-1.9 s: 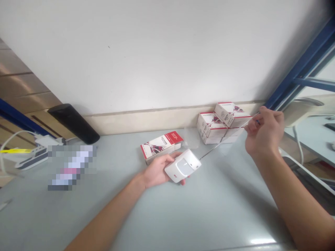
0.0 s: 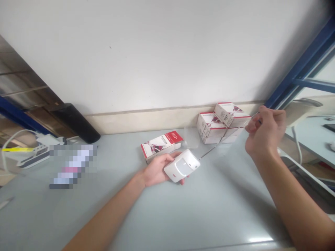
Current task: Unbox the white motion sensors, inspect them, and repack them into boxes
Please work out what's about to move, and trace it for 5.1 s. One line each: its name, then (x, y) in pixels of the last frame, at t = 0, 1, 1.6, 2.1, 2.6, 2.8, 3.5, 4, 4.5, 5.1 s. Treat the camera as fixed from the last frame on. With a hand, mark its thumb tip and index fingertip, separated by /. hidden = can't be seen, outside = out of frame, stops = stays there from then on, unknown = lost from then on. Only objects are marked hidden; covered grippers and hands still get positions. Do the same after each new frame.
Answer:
white motion sensor: (182, 166) (179, 163) (178, 158) (178, 157) (179, 158) (179, 158) (178, 157) (178, 155) (178, 156) (180, 149)
left hand: (175, 159)/(188, 153) (172, 156)/(184, 153) (171, 153)/(181, 145) (171, 153)/(182, 146) (172, 153)/(183, 146) (171, 152)/(181, 146) (172, 152)/(181, 146) (172, 150)/(182, 147) (172, 149)/(182, 148) (173, 146)/(180, 140)
right hand: (258, 109)/(269, 115) (236, 114)/(243, 121) (191, 143)/(196, 148) (192, 143)/(195, 147) (192, 144)/(195, 148) (192, 142)/(194, 149) (192, 144)/(191, 146) (192, 143)/(190, 145) (192, 142)/(190, 144) (185, 147)/(185, 131)

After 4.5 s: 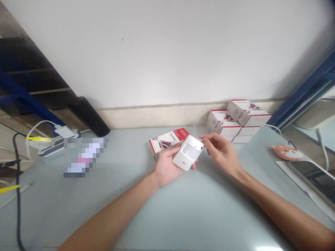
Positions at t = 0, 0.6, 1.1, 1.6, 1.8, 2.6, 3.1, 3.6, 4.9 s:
white motion sensor: (188, 153) (191, 146) (205, 134) (215, 127) (227, 126) (233, 125) (242, 124) (204, 155) (198, 159)
red and white sensor box: (168, 142) (168, 142) (172, 138) (181, 143) (179, 139) (169, 140) stops
clear plastic bag: (198, 131) (198, 131) (198, 131) (198, 131) (198, 131) (204, 138) (195, 133) (169, 141) (176, 137)
left hand: (182, 145)/(192, 145) (184, 142)/(191, 137) (173, 146)/(177, 136) (180, 145)/(184, 136) (174, 141)/(179, 132) (204, 151)/(203, 142) (178, 128)/(177, 131) (155, 133)/(155, 135) (178, 140)/(180, 133)
right hand: (203, 139)/(200, 142) (197, 144)/(196, 128) (206, 141)/(211, 124) (216, 137)/(233, 121) (230, 133)/(253, 114) (243, 122)/(249, 118) (254, 120)/(256, 115) (199, 146)/(198, 147) (197, 147)/(195, 144)

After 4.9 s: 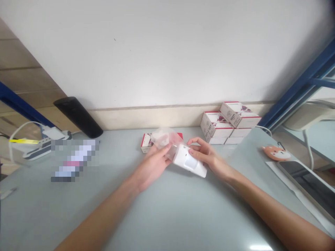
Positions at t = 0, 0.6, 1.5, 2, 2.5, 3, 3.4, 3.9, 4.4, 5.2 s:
white motion sensor: (190, 161) (182, 156) (180, 156) (179, 157) (167, 145) (165, 143) (174, 145) (176, 151) (176, 153) (178, 146)
clear plastic bag: (166, 140) (168, 141) (182, 154) (180, 156) (169, 147) (167, 145) (175, 145) (178, 150) (178, 153) (179, 146)
left hand: (171, 143)/(173, 135) (181, 157)/(174, 137) (184, 172)/(183, 159) (185, 165)/(182, 153) (164, 139)/(170, 136) (162, 138)/(165, 135) (176, 151)/(164, 132) (176, 159)/(170, 144) (176, 154)/(174, 145) (176, 148)/(179, 153)
right hand: (189, 149)/(188, 147) (188, 151)/(179, 144) (184, 165)/(179, 153) (179, 177)/(175, 164) (184, 154)/(185, 161) (192, 142)/(186, 139) (188, 150)/(189, 149) (191, 147)/(197, 149) (191, 143)/(195, 153) (195, 139)/(197, 149)

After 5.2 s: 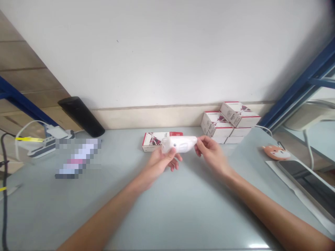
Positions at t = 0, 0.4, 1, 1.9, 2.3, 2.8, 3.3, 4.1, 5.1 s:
white motion sensor: (178, 144) (176, 149) (178, 143) (195, 129) (187, 132) (176, 148) hidden hidden hidden
red and white sensor box: (161, 140) (161, 140) (161, 142) (182, 162) (182, 159) (179, 157) (180, 158) (180, 159) (171, 147)
clear plastic bag: (180, 144) (177, 149) (178, 142) (197, 126) (189, 128) (177, 147) hidden hidden hidden
left hand: (177, 146)/(180, 151) (163, 137)/(177, 149) (166, 139)/(167, 137) (171, 145)/(177, 148) (170, 144)/(175, 146) (178, 159)/(169, 137) (182, 161)/(180, 156) (184, 166)/(176, 148) (178, 158)/(176, 140)
right hand: (195, 138)/(197, 147) (192, 148)/(195, 147) (186, 162)/(181, 139) (197, 152)/(202, 131) (194, 155)/(193, 138) (189, 162)/(188, 143) (188, 160)/(187, 153) (190, 160)/(186, 156) (179, 164)/(178, 146)

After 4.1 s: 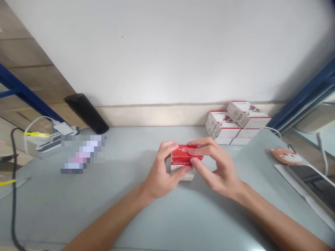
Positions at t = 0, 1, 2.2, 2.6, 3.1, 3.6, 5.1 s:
red and white sensor box: (184, 160) (175, 146) (150, 131) (145, 131) (148, 130) (148, 132) (145, 137)
red and white sensor box: (222, 124) (222, 124) (222, 124) (222, 124) (222, 124) (222, 125) (183, 140)
left hand: (188, 167)/(180, 148) (181, 158)/(180, 139) (153, 143)/(154, 131) (151, 142)/(154, 134) (151, 141)/(154, 133) (149, 142)/(153, 130) (177, 152)/(168, 136)
right hand: (194, 161)/(190, 157) (182, 164)/(181, 146) (208, 142)/(201, 137) (213, 140)/(205, 136) (218, 137)/(215, 123) (217, 140)/(217, 122) (195, 158)/(201, 136)

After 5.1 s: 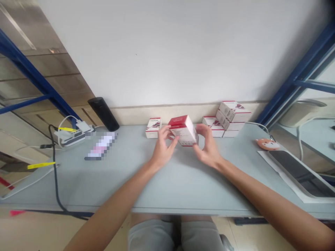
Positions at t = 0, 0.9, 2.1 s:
red and white sensor box: (183, 130) (190, 147) (189, 147)
left hand: (178, 138)/(171, 127) (186, 149)/(186, 131) (188, 150)/(187, 141)
right hand: (192, 144)/(196, 126) (196, 138)/(195, 133) (194, 141)/(188, 137)

